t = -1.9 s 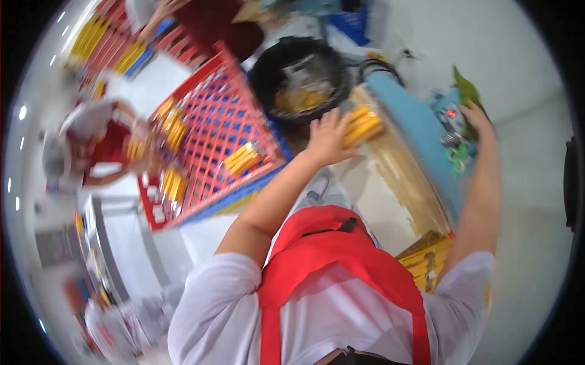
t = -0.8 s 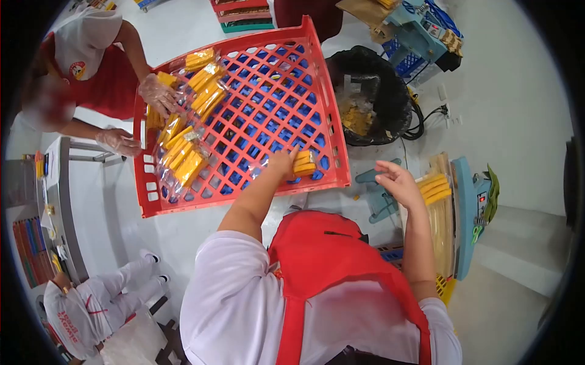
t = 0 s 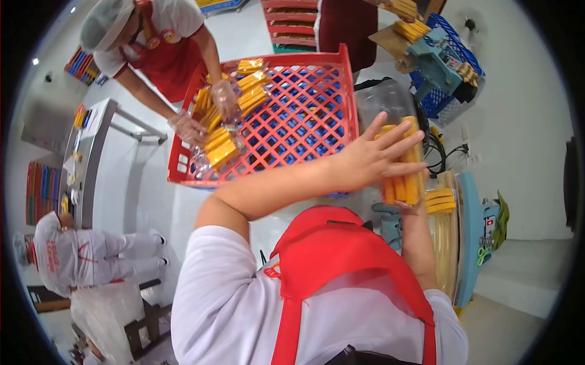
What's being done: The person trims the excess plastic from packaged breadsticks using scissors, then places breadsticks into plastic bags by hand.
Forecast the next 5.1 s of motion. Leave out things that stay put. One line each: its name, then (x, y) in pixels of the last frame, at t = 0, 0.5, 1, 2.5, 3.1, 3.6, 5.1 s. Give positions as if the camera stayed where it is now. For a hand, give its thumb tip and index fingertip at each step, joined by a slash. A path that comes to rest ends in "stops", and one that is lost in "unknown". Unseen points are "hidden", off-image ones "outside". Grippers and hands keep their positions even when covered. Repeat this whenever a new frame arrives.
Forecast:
clear plastic bag of yellow breadsticks: (399, 162) (372, 147) (370, 146) (423, 107) (409, 124) (402, 117) (450, 72)
left hand: (384, 169)/(421, 168) (384, 165)/(356, 121) (380, 168)/(354, 117) (398, 96)/(391, 71) (391, 104)/(404, 105) (383, 90)/(407, 99) (443, 94)/(424, 47)
right hand: (425, 162)/(393, 145) (388, 169)/(401, 128) (404, 161)/(385, 151) (425, 140)/(402, 125) (422, 123)/(434, 96) (381, 87)/(371, 93) (446, 108)/(459, 85)

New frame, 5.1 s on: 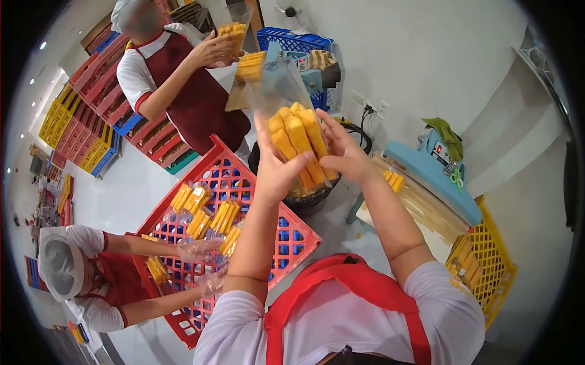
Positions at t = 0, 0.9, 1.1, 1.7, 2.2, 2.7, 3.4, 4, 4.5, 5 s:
clear plastic bag of yellow breadsticks: (297, 139) (366, 217) (374, 211) (404, 182) (342, 165) (437, 190) (453, 205) (440, 230) (447, 234) (436, 237)
left hand: (309, 152)/(262, 115) (392, 251)/(328, 186) (410, 250)/(342, 165) (374, 179)/(377, 151) (317, 148)/(335, 137) (423, 184)/(432, 169) (445, 207)/(446, 200) (441, 208)/(440, 209) (441, 229)/(441, 227) (441, 212)/(441, 213)
right hand: (323, 155)/(318, 113) (364, 157)/(330, 164) (388, 173)/(351, 187) (441, 192)/(419, 151) (321, 127)/(315, 140) (452, 181)/(450, 165) (458, 213)/(460, 207) (454, 218)/(452, 218) (453, 236)/(453, 234) (452, 219)/(452, 219)

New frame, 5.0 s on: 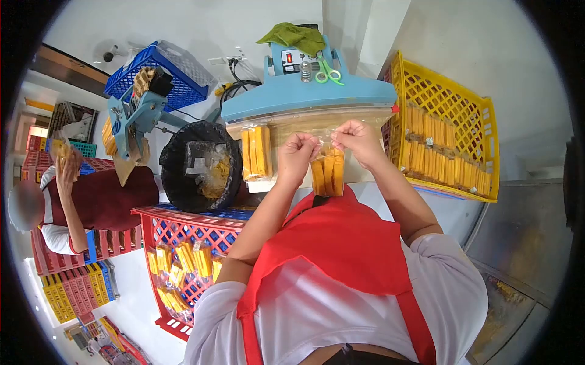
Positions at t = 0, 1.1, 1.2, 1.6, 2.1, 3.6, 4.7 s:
clear plastic bag of yellow breadsticks: (327, 171) (327, 168) (329, 170) (334, 168) (335, 164) (317, 176) (316, 162)
left hand: (314, 138)/(315, 139) (324, 140)/(329, 134) (328, 140)/(333, 133) (331, 137)/(335, 126) (328, 133)/(331, 120) (312, 146)/(311, 133) (291, 134)/(290, 130)
right hand: (335, 136)/(336, 134) (336, 129)/(335, 116) (332, 142)/(326, 133) (336, 141)/(330, 139) (331, 142)/(328, 140) (325, 138)/(326, 127) (318, 121)/(314, 120)

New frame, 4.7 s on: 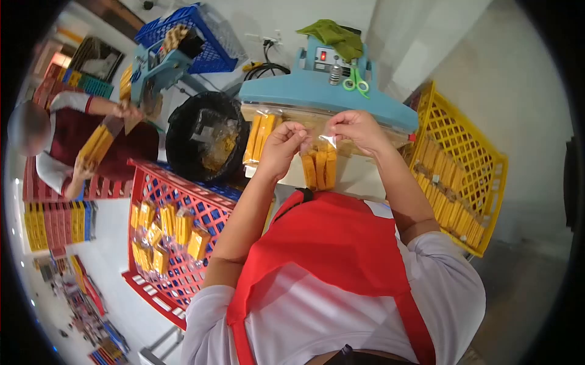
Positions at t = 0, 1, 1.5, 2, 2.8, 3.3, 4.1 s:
clear plastic bag of yellow breadsticks: (319, 166) (326, 176) (322, 177) (327, 168) (335, 164) (336, 163) (307, 184)
left hand: (302, 131)/(303, 127) (316, 142)/(309, 133) (308, 146)/(309, 149) (320, 140)/(326, 130) (329, 136)/(332, 135) (341, 165)/(328, 121) (300, 131)/(350, 138)
right hand: (333, 127)/(329, 124) (341, 140)/(344, 124) (337, 135)/(340, 123) (330, 142)/(326, 136) (347, 133)/(344, 136) (366, 135)/(360, 123) (352, 129)/(350, 117)

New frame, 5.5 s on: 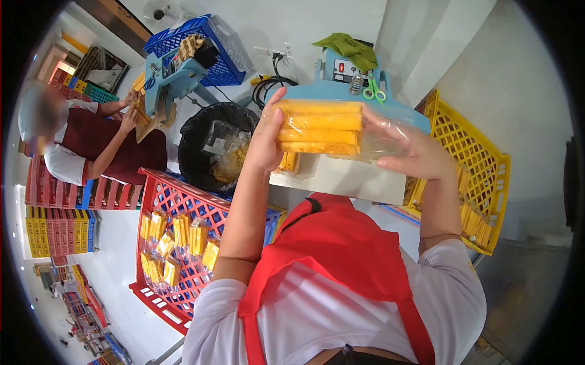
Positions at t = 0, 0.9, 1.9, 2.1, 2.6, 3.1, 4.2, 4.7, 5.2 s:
clear plastic bag of yellow breadsticks: (322, 129) (352, 153) (351, 140) (354, 145) (354, 170) (349, 169) (356, 174) stops
left hand: (276, 108)/(286, 92) (353, 164)/(355, 115) (341, 133)/(339, 128) (342, 144)/(342, 140) (339, 140)/(342, 139) (338, 142)/(341, 141) (344, 146)/(347, 141) (350, 146)/(354, 140) (344, 145)/(347, 136)
right hand: (380, 163)/(367, 116) (402, 97)/(392, 82) (364, 131)/(363, 130) (371, 140)/(368, 143) (363, 144)/(363, 146) (363, 146)/(361, 147) (364, 148)/(360, 141) (362, 147)/(357, 143) (364, 145)/(359, 138)

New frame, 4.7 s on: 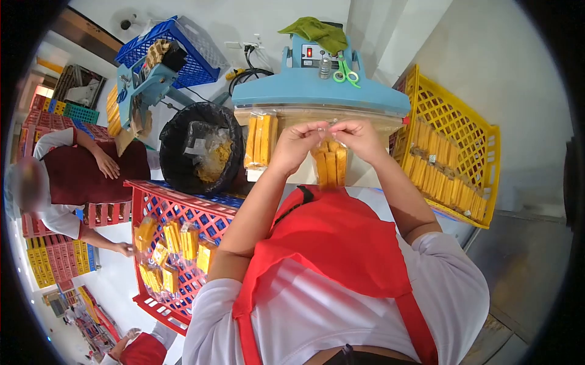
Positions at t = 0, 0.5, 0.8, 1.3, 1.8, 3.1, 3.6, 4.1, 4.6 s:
clear plastic bag of yellow breadsticks: (330, 162) (328, 162) (327, 163) (326, 161) (334, 156) (304, 138) (298, 140) (294, 141) (292, 141)
left hand: (321, 135)/(325, 127) (315, 135)/(318, 125) (322, 141)/(329, 134) (318, 137)/(325, 129) (321, 133)/(323, 127) (295, 165)/(295, 150) (288, 167)/(288, 153) (284, 170)/(283, 154) (282, 173)/(280, 155)
right hand: (335, 134)/(330, 130) (337, 131)/(331, 125) (333, 127)/(328, 124) (332, 133)/(331, 134) (343, 123)/(343, 125) (308, 124)/(318, 114) (313, 127)/(313, 122) (314, 129)/(316, 125) (307, 134)/(307, 127)

